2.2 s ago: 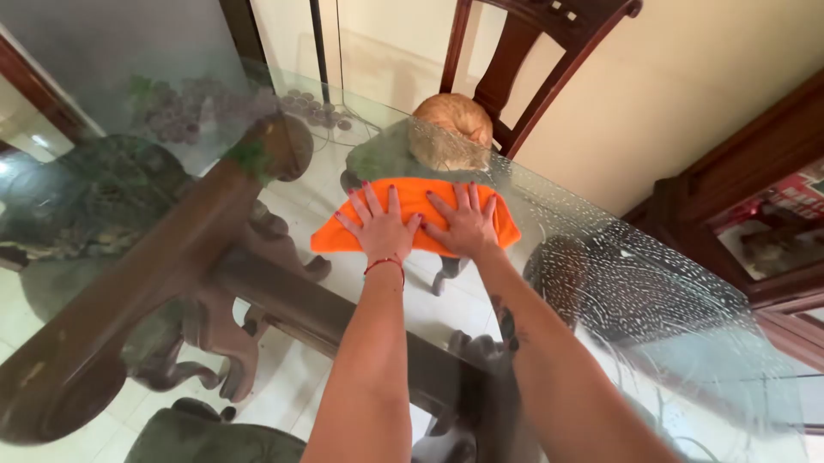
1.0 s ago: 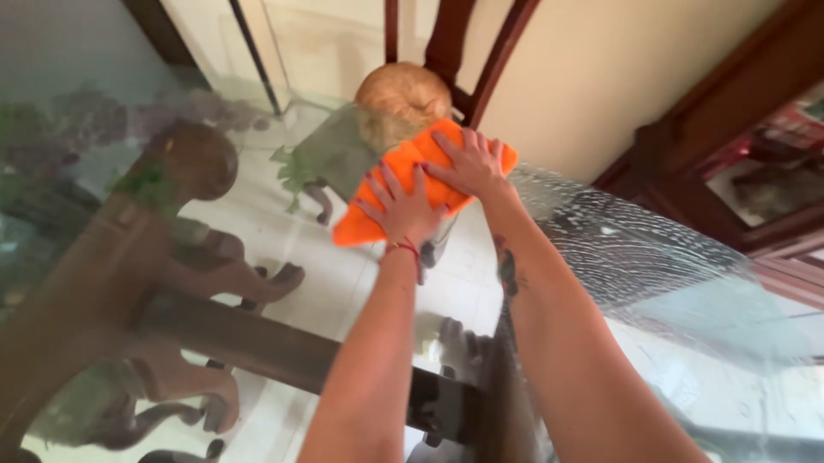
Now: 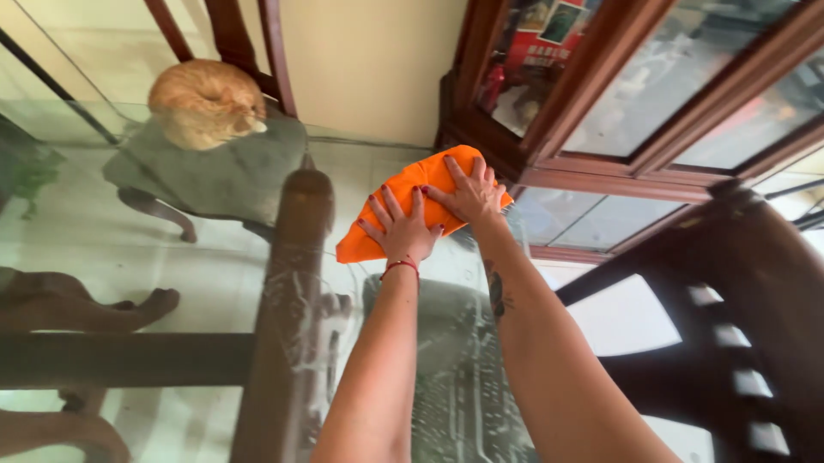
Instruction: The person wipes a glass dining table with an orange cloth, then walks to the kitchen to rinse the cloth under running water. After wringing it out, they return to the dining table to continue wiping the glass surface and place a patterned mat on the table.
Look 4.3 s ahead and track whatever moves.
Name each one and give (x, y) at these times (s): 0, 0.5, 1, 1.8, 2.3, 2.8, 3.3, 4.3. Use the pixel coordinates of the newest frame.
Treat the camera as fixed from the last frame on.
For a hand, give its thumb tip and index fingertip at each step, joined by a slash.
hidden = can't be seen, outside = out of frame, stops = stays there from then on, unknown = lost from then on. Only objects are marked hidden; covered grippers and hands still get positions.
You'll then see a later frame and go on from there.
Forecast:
orange cloth: (422, 202) (454, 266) (476, 381) outside outside outside outside outside
left hand: (440, 228)/(415, 188) (481, 304)/(457, 253) (501, 429)/(480, 361) outside outside outside outside outside
right hand: (424, 189)/(450, 157) (466, 255)/(504, 220) (497, 377)/(540, 333) outside outside outside outside outside

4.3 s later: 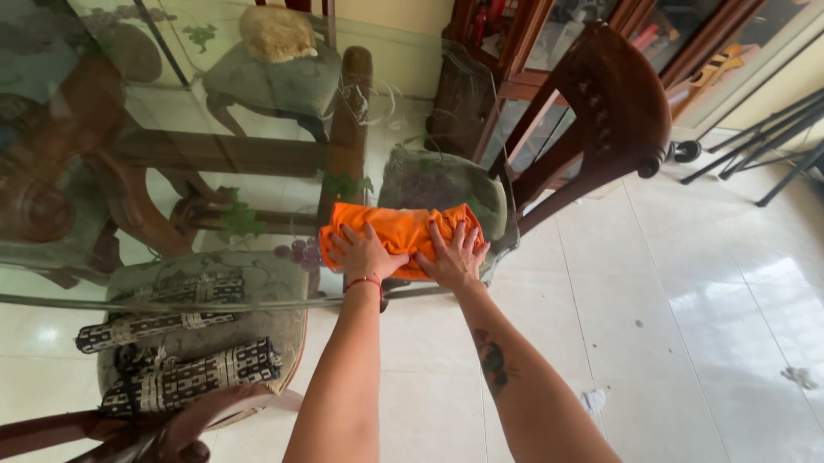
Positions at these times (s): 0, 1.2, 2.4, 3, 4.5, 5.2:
orange cloth: (403, 239) (374, 126) (365, 47) (411, 58) (443, 178) (428, 232)
left hand: (410, 251)/(365, 216) (370, 121)/(340, 106) (360, 41)/(336, 27) (410, 57)/(390, 42) (440, 179)/(417, 155) (425, 232)/(396, 209)
right hand: (416, 253)/(434, 220) (380, 139)/(403, 108) (368, 55)/(385, 31) (417, 68)/(438, 46) (450, 188)/(480, 164) (435, 240)/(468, 217)

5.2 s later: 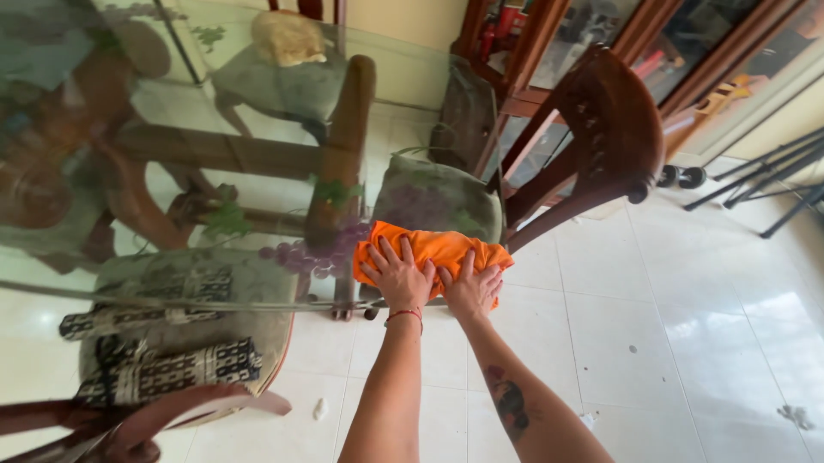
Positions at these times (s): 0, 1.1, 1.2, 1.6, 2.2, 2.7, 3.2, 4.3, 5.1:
orange cloth: (431, 260) (293, 270) (306, 271) (417, 274) (414, 246) (404, 196) (419, 148) (439, 91) (451, 196)
left hand: (428, 261)/(401, 236) (285, 266)/(241, 261) (298, 273)/(260, 268) (413, 278)/(381, 268) (412, 248)/(377, 223) (404, 196)/(374, 172) (420, 148)/(394, 124) (433, 90)/(421, 74) (445, 200)/(431, 178)
right hand: (438, 269)/(473, 247) (309, 284)/(312, 242) (321, 291)/(321, 252) (429, 296)/(428, 256) (420, 266)/(435, 220) (408, 213)/(430, 177) (424, 162)/(447, 134) (439, 91)/(461, 73) (451, 205)/(482, 180)

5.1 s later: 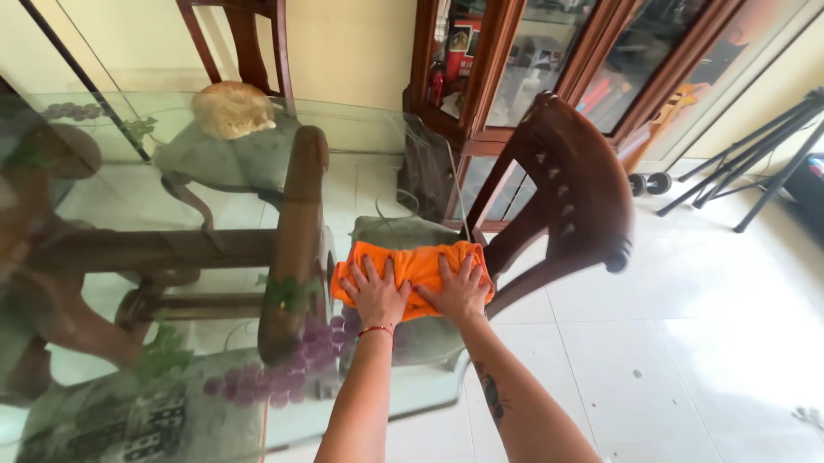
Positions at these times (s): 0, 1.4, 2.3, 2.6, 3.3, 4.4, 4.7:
orange cloth: (413, 277) outside outside outside outside outside outside
left hand: (407, 282)/(388, 258) outside outside outside outside outside outside
right hand: (414, 288)/(444, 253) outside/(177, 439) outside outside outside outside outside

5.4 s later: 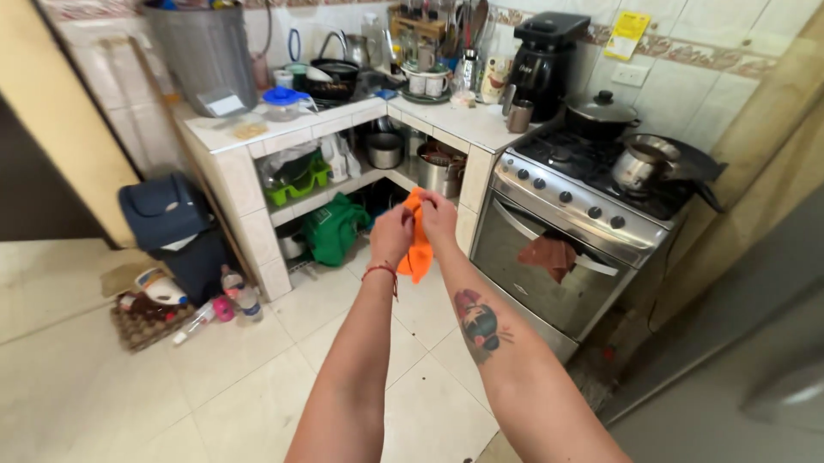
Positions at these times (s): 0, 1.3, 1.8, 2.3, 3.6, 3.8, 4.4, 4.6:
orange cloth: (416, 238) (443, 164) (463, 136) (448, 133) (416, 182) (417, 182) (422, 194) (432, 197)
curved chrome faucet spout: (335, 35) (335, 35) (335, 35) (335, 35) (335, 35) (335, 35) (409, 93) (434, 72)
left hand: (412, 217)/(409, 213) (443, 142)/(441, 137) (458, 109)/(459, 115) (442, 110)/(439, 107) (396, 173)/(394, 173) (397, 173)/(394, 174) (405, 174)/(399, 177) (415, 177)/(409, 175)
right hand: (425, 199)/(422, 195) (455, 134)/(460, 127) (469, 113)/(473, 108) (446, 109)/(445, 105) (362, 164)/(360, 164) (364, 163)/(360, 165) (382, 143)/(377, 141) (406, 148)/(397, 138)

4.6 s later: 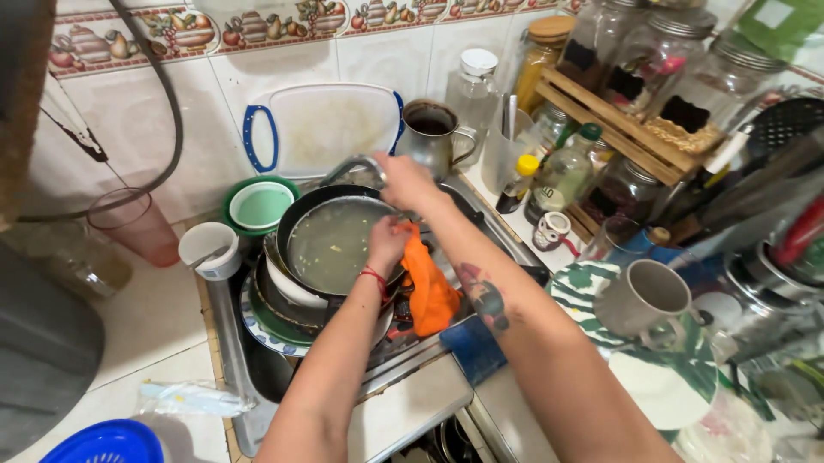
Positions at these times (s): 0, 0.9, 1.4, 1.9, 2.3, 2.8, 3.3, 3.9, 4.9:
orange cloth: (427, 283) (440, 289) (455, 284) (456, 296) (459, 283) (454, 270) (437, 284) (428, 268) (405, 262)
curved chrome faucet spout: (363, 162) (421, 195) stops
left hand: (409, 230)/(401, 218) (415, 238)/(412, 222) (449, 239)/(442, 237) (428, 226)/(428, 227) (449, 232)/(440, 229) (437, 230)/(432, 236) (386, 217)/(399, 212) (397, 252)/(380, 221) (383, 232)/(380, 213)
right hand: (385, 195)/(372, 163) (413, 240)/(429, 237) (470, 222)/(464, 217) (437, 233)/(442, 229) (452, 222)/(444, 224) (473, 203)/(465, 205) (415, 243)/(414, 233) (416, 239)/(421, 219) (398, 266)/(399, 226)

